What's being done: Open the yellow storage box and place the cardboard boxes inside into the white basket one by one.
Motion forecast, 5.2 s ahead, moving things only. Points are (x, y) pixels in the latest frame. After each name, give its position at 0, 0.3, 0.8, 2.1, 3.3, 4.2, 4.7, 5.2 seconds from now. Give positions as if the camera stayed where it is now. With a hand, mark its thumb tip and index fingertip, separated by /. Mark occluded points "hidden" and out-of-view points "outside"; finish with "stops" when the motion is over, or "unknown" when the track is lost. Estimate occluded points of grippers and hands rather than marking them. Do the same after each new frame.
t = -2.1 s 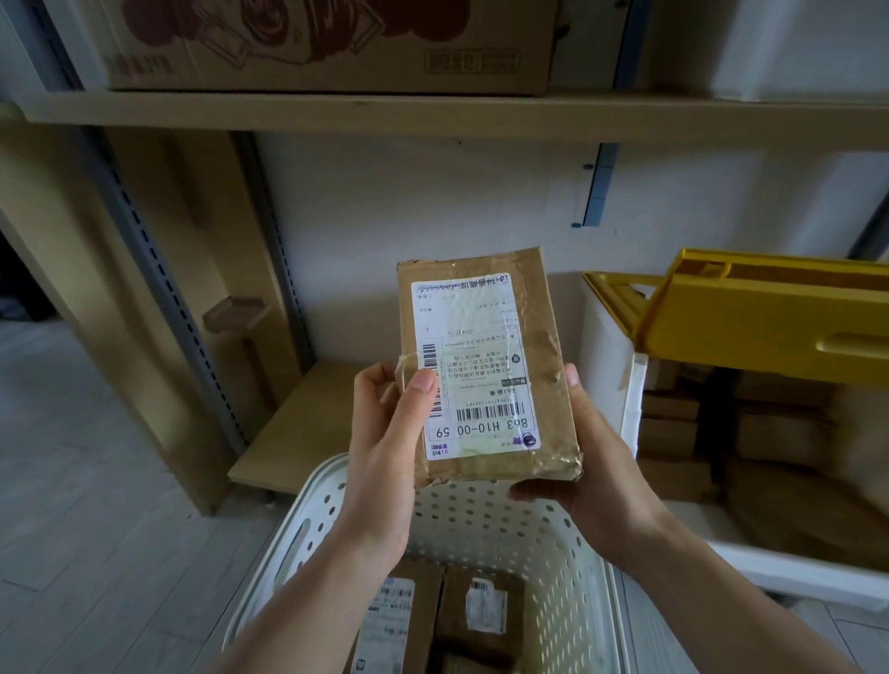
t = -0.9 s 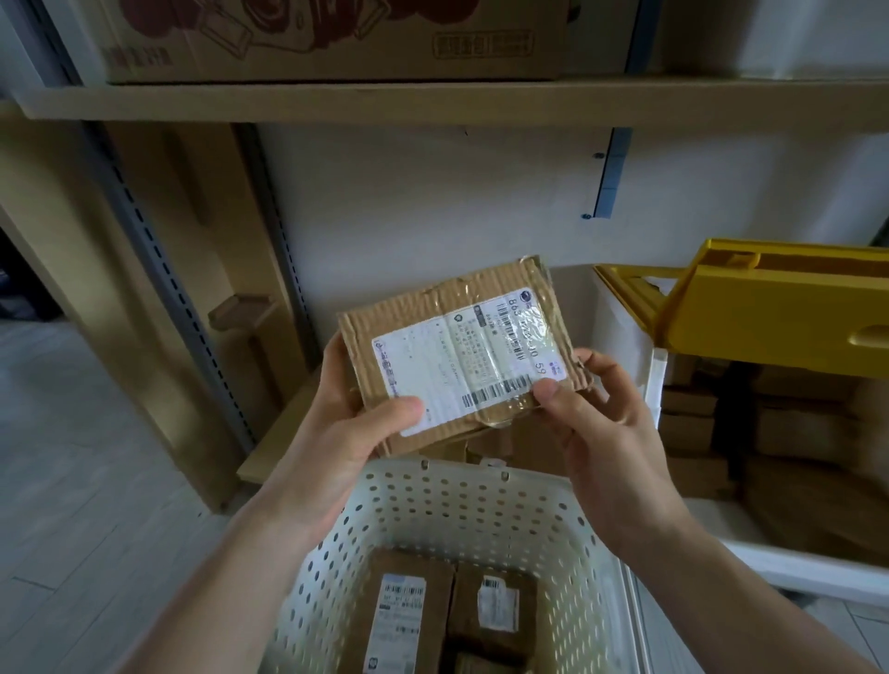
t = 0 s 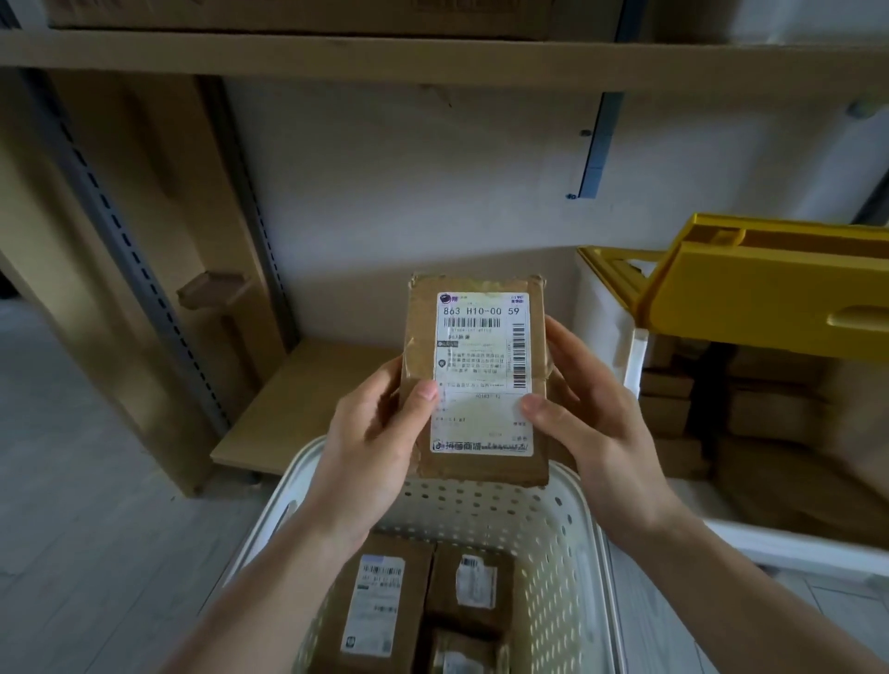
cardboard box with white B63 shipping label: (478, 378) (472, 383) (469, 387) (474, 577) (475, 655) stops
left hand: (436, 388)/(450, 364) (429, 393)/(434, 371) (423, 392)/(425, 362) (445, 557)/(412, 538) (446, 653)/(440, 673) (448, 509)/(447, 509) (445, 460)/(461, 431) (567, 448)/(583, 421)
right hand: (522, 400)/(536, 318) (530, 409)/(528, 324) (517, 414)/(520, 326) (474, 545)/(468, 491) (469, 634)/(453, 596) (475, 575)/(461, 514) (517, 517)/(506, 434) (603, 491)/(594, 405)

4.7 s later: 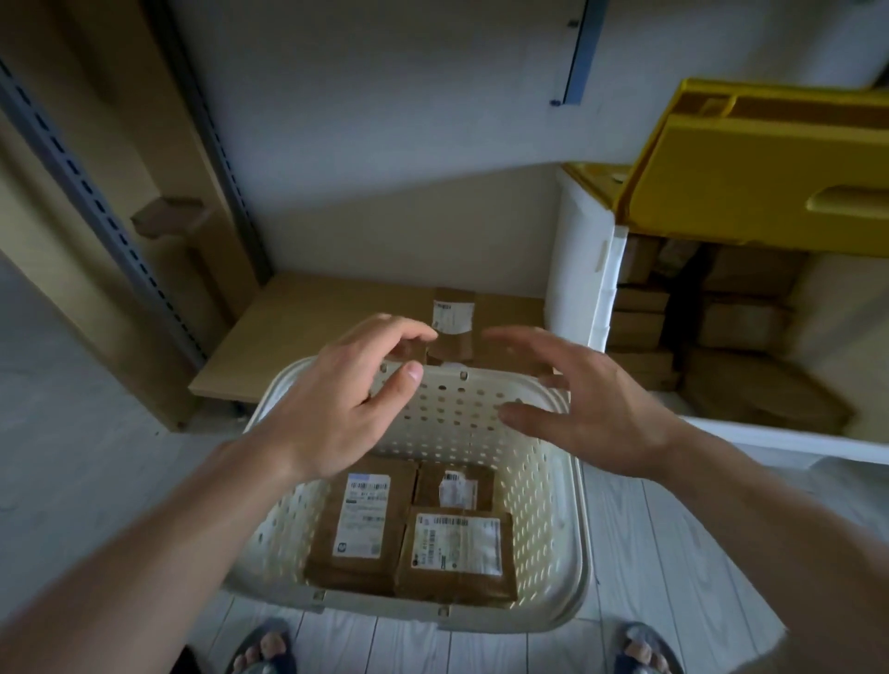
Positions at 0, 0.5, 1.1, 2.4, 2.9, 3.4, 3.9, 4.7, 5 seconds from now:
crumpled tape-wrapped cardboard box with red sticker: (761, 391) (761, 391) (761, 391) (754, 392) (765, 382) (790, 368) (751, 411) (438, 289) (424, 275)
left hand: (422, 357)/(439, 331) (543, 336)/(560, 313) (757, 353)/(777, 333) (769, 369)/(761, 393) (757, 343)/(766, 383) (799, 381)/(751, 337) (737, 385)/(685, 309) (382, 256)/(363, 218) (372, 245)/(354, 206)
right hand: (494, 410)/(483, 334) (578, 377)/(572, 298) (855, 406)/(835, 341) (796, 363)/(803, 353) (826, 331)/(825, 335) (848, 340)/(827, 339) (884, 410)/(797, 323) (509, 282)/(461, 258) (490, 256)/(445, 251)

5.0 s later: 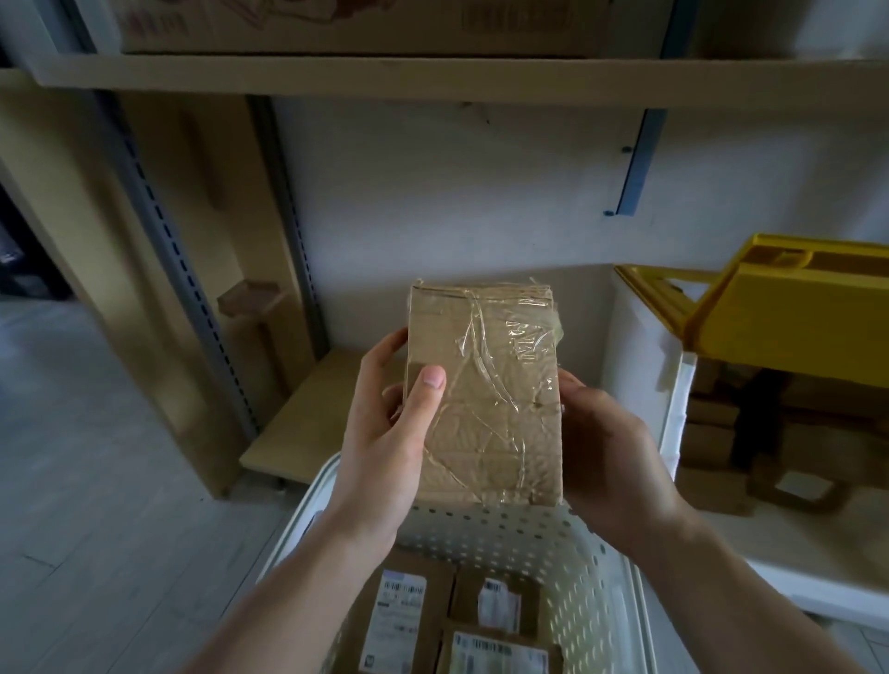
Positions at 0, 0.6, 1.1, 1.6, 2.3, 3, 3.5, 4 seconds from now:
crumpled tape-wrapped cardboard box with red sticker: (485, 393) (494, 380) (524, 385) (535, 390) (501, 398) (512, 392) (509, 410) (497, 423)
left hand: (443, 376)/(425, 329) (449, 367)/(424, 343) (480, 390)/(465, 360) (489, 399)/(484, 349) (476, 394)/(448, 385) (465, 369)/(480, 377) (461, 394)/(472, 416) (456, 425)/(464, 424)
right hand: (553, 383)/(505, 368) (572, 375)/(543, 356) (554, 387)/(522, 371) (571, 379)/(519, 382) (575, 387)/(570, 385) (570, 412)/(570, 368) (569, 418)/(569, 374) (558, 428)/(553, 377)

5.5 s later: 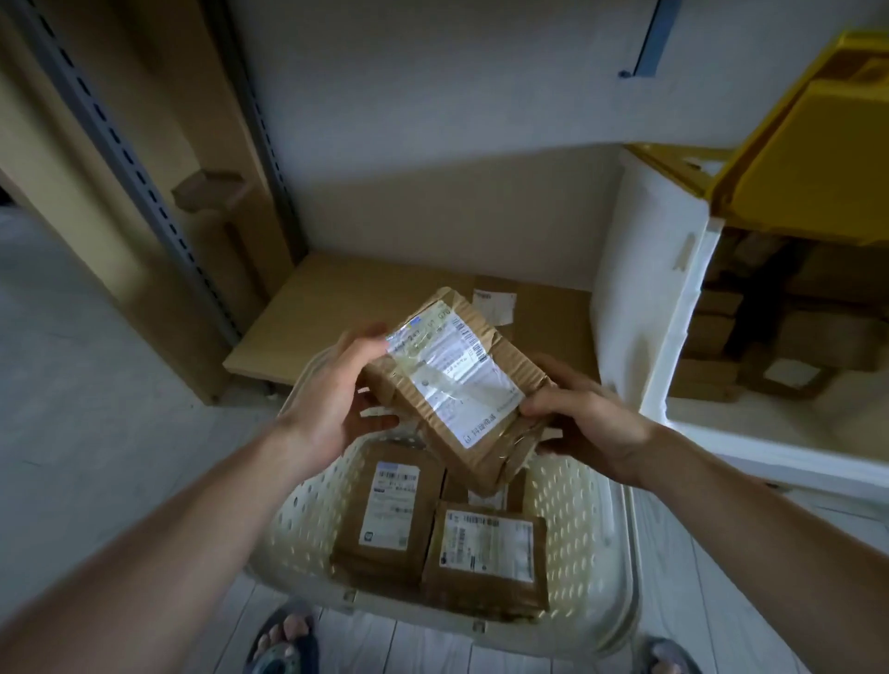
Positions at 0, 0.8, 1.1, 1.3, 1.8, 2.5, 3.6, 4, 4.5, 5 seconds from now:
crumpled tape-wrapped cardboard box with red sticker: (457, 388) (473, 457) (481, 466) (484, 472) (483, 471) (477, 477) stops
left hand: (392, 340)/(402, 351) (430, 474)/(440, 455) (439, 472)/(452, 452) (447, 471)/(455, 448) (444, 476)/(447, 447) (448, 472)/(448, 457) (459, 472)/(449, 468) (455, 467)/(446, 492) (459, 488)/(445, 509) (479, 520)/(471, 521)
right hand: (520, 411)/(497, 363) (514, 457)/(531, 403) (527, 486)/(560, 431) (530, 492)/(562, 450) (524, 476)/(544, 459) (522, 503)/(540, 446) (530, 494)/(552, 482) (513, 490)/(542, 487) (512, 486)/(538, 493) (532, 526)/(547, 485)

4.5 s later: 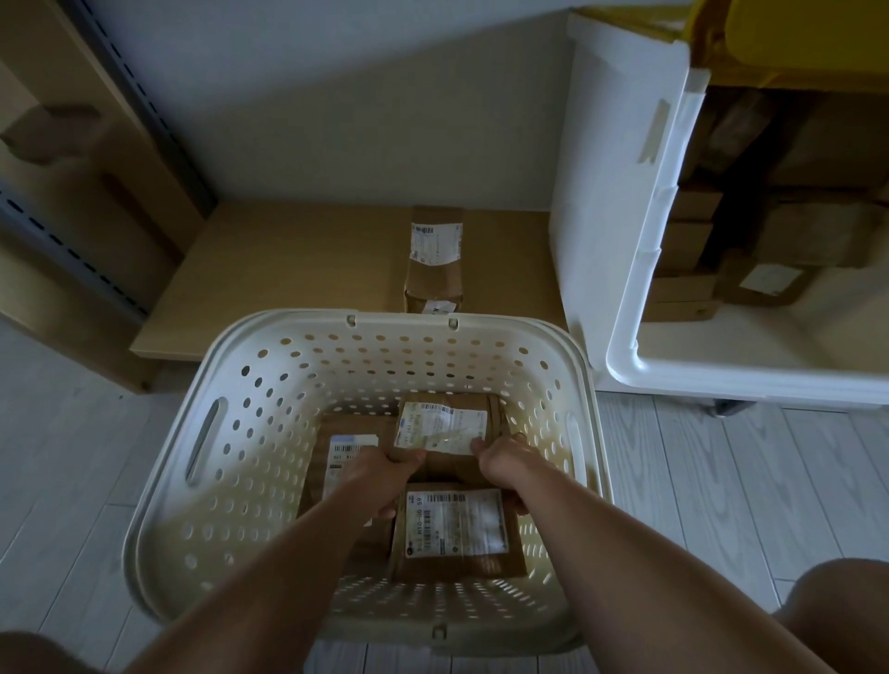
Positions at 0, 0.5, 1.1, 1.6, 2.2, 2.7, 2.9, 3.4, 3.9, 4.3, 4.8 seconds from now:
plain brown cardboard box: (833, 142) (833, 142) (833, 142) (833, 142) (833, 142) (833, 142) (833, 142) (833, 142) (833, 142) (833, 142) (830, 164)
left hand: (419, 449)/(406, 474) (443, 481)/(436, 481) (465, 532)/(477, 472) (458, 519)/(406, 407) (446, 446)/(435, 454) (423, 414)/(401, 384) (432, 423)/(423, 359) (496, 426)/(508, 307) (830, 314)/(851, 217) outside outside/(888, 122)
right hand: (476, 439)/(506, 440) (501, 478)/(515, 431) (480, 453)/(518, 427) (481, 491)/(513, 424) (472, 453)/(519, 428) (456, 472)/(476, 373) (476, 484)/(462, 368) (598, 440)/(562, 301) (852, 323)/(887, 200) outside outside

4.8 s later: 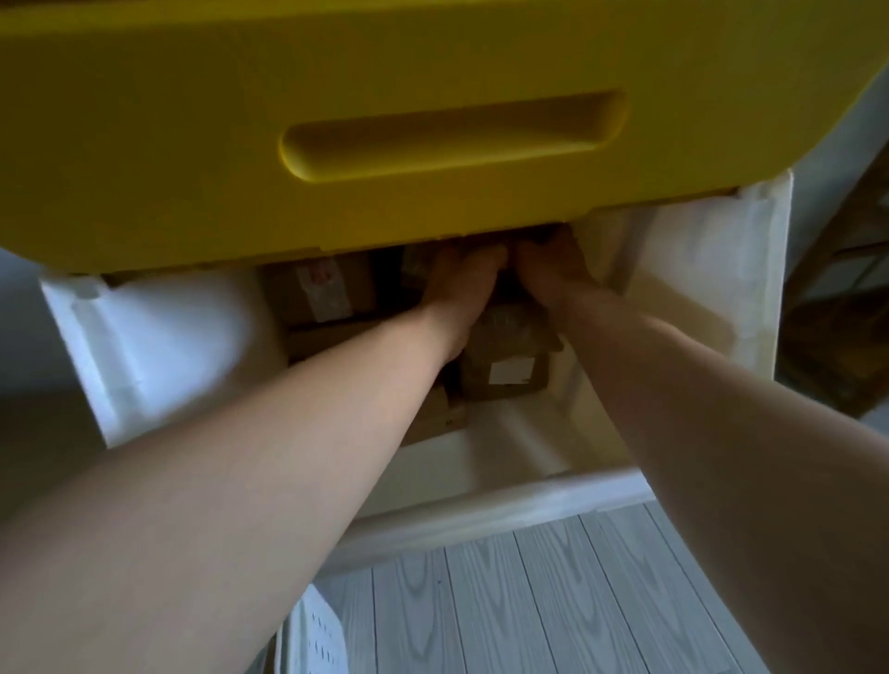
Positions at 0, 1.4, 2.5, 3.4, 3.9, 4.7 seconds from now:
plain brown cardboard box: (511, 267) outside outside outside outside outside

